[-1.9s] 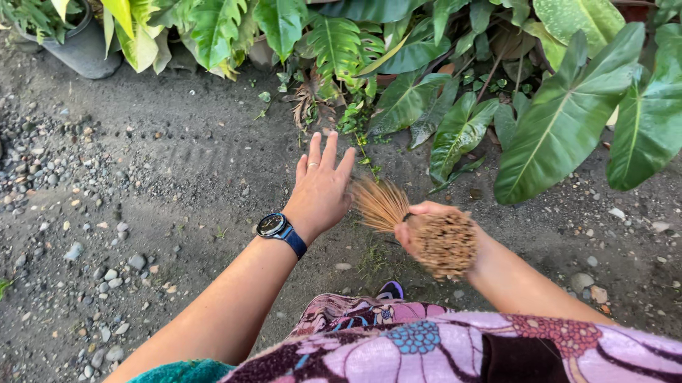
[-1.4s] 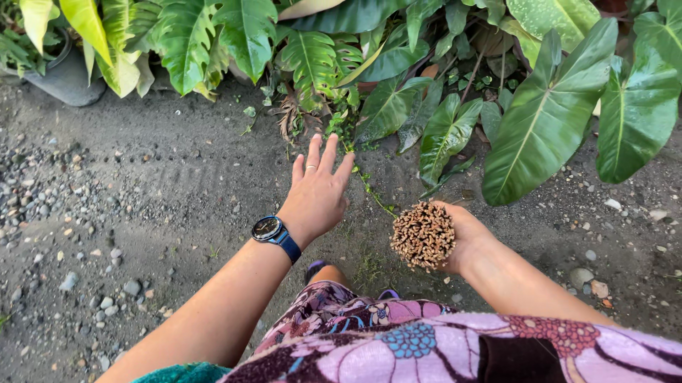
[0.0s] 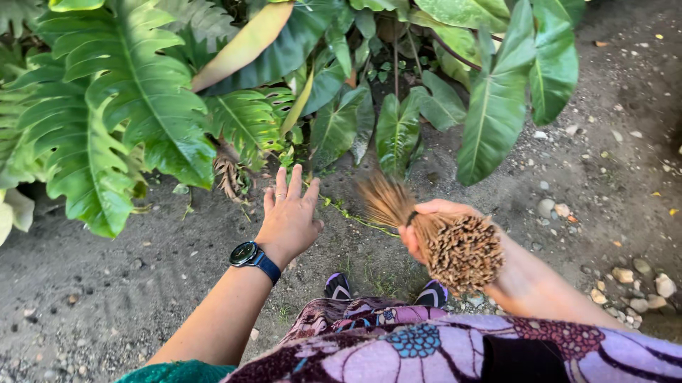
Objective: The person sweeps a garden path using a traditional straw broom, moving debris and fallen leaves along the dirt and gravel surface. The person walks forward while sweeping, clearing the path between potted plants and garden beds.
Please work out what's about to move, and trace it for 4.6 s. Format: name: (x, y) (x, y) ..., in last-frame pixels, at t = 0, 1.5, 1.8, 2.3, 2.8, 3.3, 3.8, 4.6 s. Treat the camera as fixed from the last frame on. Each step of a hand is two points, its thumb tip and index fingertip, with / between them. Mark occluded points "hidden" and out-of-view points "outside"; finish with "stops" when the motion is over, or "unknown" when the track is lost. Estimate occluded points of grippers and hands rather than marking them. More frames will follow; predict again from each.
straw broom: (424, 228) (613, 254) (646, 279) (674, 272) (672, 269) outside outside outside
purple plastic scrap: hidden hidden hidden (661, 181) (555, 174) stops
pink plastic scrap: hidden hidden (602, 208) (670, 187) (565, 187) stops
left hand: (319, 228)/(315, 179) (517, 207)/(522, 164) (544, 210)/(550, 168) (578, 211)/(588, 171) (610, 213)/(621, 173) (663, 234)/(681, 197) outside outside
right hand: (454, 229)/(428, 215) (623, 253)/(617, 263) (657, 274)/(643, 287) (666, 283)/(663, 297) (664, 269)/(653, 281) outside outside outside

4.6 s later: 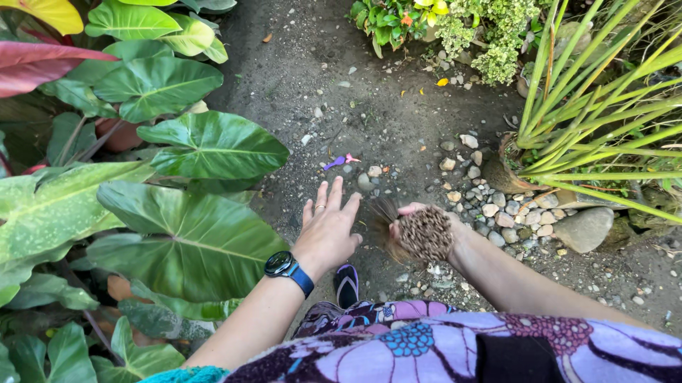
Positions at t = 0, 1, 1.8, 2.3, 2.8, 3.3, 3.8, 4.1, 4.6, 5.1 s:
straw broom: (413, 230) (415, 180) (428, 146) (427, 111) (464, 85) (469, 75) (475, 51) (501, 35) (516, 35) (533, 36)
left hand: (355, 242)/(355, 195) (333, 168)/(339, 126) (346, 143)/(353, 107) (368, 108)/(364, 77) (412, 65)/(405, 37) (416, 45)/(413, 19) (413, 27)/(417, 1) (435, 14)/outside outside outside
right hand: (401, 210)/(395, 219) (410, 174)/(412, 176) (427, 146)/(422, 153) (427, 107)/(423, 118) (450, 80)/(450, 85) (457, 71)/(457, 79) (476, 54)/(471, 65) (497, 36)/(494, 42) (510, 34)/(508, 41) (520, 29)/(518, 42)

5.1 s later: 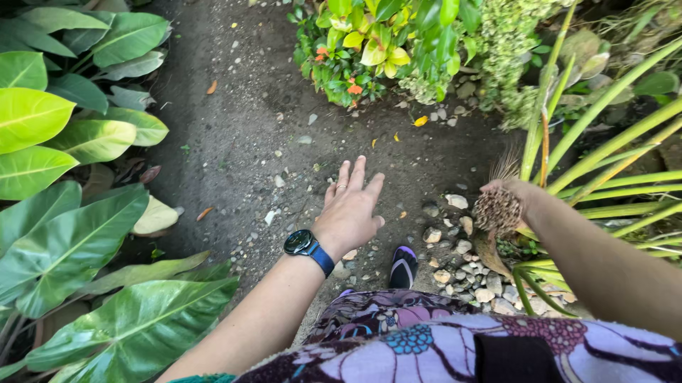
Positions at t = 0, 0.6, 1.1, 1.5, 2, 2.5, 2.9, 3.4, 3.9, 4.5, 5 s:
straw broom: (500, 198) (508, 201) (511, 192) (474, 152) (485, 138) (444, 146) (398, 142) (409, 164) (395, 153) (392, 132) (397, 159)
small yellow leaf: (420, 121) (420, 121) (420, 121) (420, 121) (355, 99) (309, 120) (298, 131) (283, 161) stops
left hand: (378, 224)/(379, 175) (392, 195)/(390, 149) (387, 185)/(385, 141) (378, 191)/(373, 147) (373, 190)/(364, 146) (352, 212)/(337, 169) (339, 225)/(321, 184) (336, 225)/(320, 182) (327, 238)/(306, 196) (325, 241)/(302, 200) (323, 241)/(299, 199)
right hand: (481, 189)/(481, 198) (490, 198)/(495, 208) (512, 213)/(522, 195) (458, 162)/(464, 168) (470, 144)/(472, 147) (444, 155)/(449, 161) (394, 155)/(402, 159) (392, 173)/(397, 179) (380, 164)/(386, 170) (378, 145)/(388, 147) (392, 171)/(394, 174)

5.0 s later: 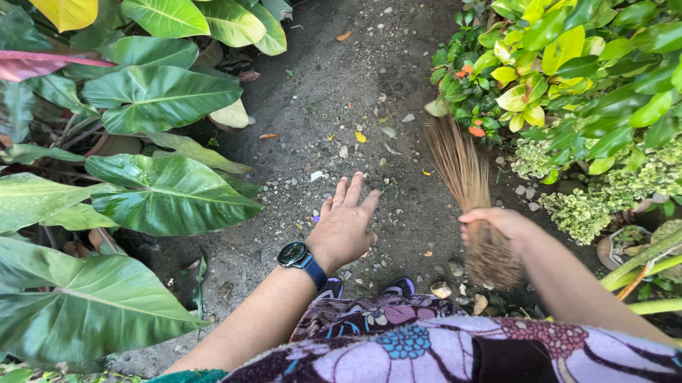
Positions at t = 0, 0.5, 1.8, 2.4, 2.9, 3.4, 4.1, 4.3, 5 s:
straw broom: (476, 211) (449, 228) (326, 323) (283, 295) (232, 316) (172, 348) (208, 257) (208, 259) (287, 206)
purple plastic scrap: (317, 218) (317, 218) (286, 248) (290, 185) (347, 111) stops
pink plastic scrap: hidden hidden hidden (223, 223) (353, 110) stops
left hand: (371, 240)/(375, 190) (363, 248)/(367, 198) (228, 340)/(214, 289) (175, 375)/(157, 324) outside/(116, 354) outside/(102, 369) (169, 353)/(133, 319) (175, 324)/(138, 293) (222, 269)/(188, 235)
right hand: (464, 219)/(464, 222) (442, 229)/(438, 235) (324, 312)/(323, 335) (282, 306)/(289, 315) (230, 320)/(241, 325) (159, 340)/(169, 360) (189, 258)/(205, 259) (199, 255)/(208, 265) (282, 198)/(290, 215)

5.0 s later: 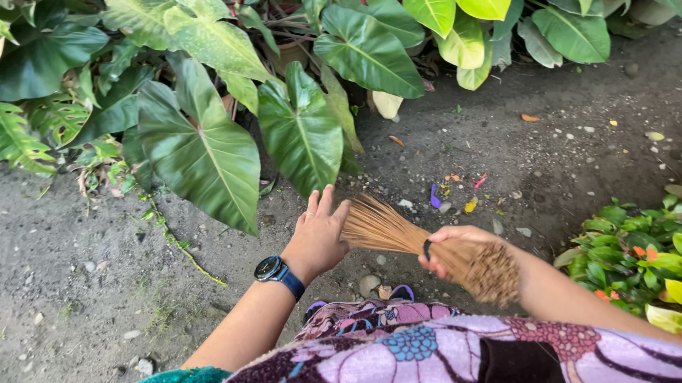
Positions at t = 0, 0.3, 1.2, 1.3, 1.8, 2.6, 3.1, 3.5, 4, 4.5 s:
straw broom: (432, 247) (478, 241) (519, 269) (529, 266) (567, 266) (532, 181) (540, 158) (515, 149) (476, 84) (468, 81)
small yellow leaf: (471, 204) (471, 204) (471, 204) (471, 204) (471, 204) (471, 204) (528, 67) (490, 153) stops
narrow orange-brown dry leaf: (396, 140) (396, 140) (396, 140) (396, 140) (396, 140) (396, 140) (396, 140) (396, 140) (396, 140) (423, 91)
left hand: (347, 249)/(347, 201) (373, 248)/(375, 201) (426, 239)/(434, 191) (429, 237)/(440, 192) (465, 229)/(483, 188) (485, 132)/(513, 104) (466, 113)/(491, 88) (454, 101)/(474, 75) (407, 72)/(423, 44) (411, 74)/(410, 40)
right hand: (434, 238)/(427, 256) (466, 242)/(464, 251) (524, 257)/(512, 271) (535, 254)/(521, 269) (577, 260)/(559, 264) (546, 165)/(538, 165) (539, 154)/(522, 161) (519, 143)/(509, 153) (471, 79)/(459, 90) (466, 70)/(460, 81)

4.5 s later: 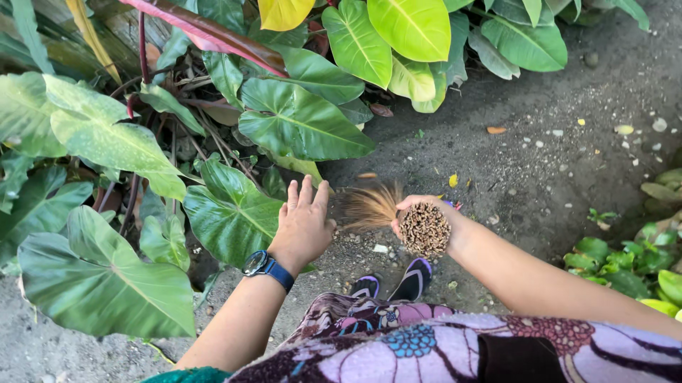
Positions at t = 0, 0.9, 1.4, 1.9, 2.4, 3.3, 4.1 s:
straw broom: (403, 218) (457, 188) (513, 192) (539, 187) (540, 176) (436, 64) (421, 67)
narrow orange-brown dry leaf: (367, 176) (442, 137) stops
left hand: (330, 225)/(322, 181) (386, 203)/(374, 161) (411, 187)/(404, 148) (445, 181)/(445, 141) (464, 175)/(464, 136) (395, 104)/(398, 63) (377, 76)/(386, 41)
right hand: (398, 204)/(393, 217) (453, 183)/(448, 193) (504, 189)/(501, 201) (540, 174)/(531, 186) (546, 163)/(533, 179) (433, 44)/(425, 59) (416, 58)/(412, 71)

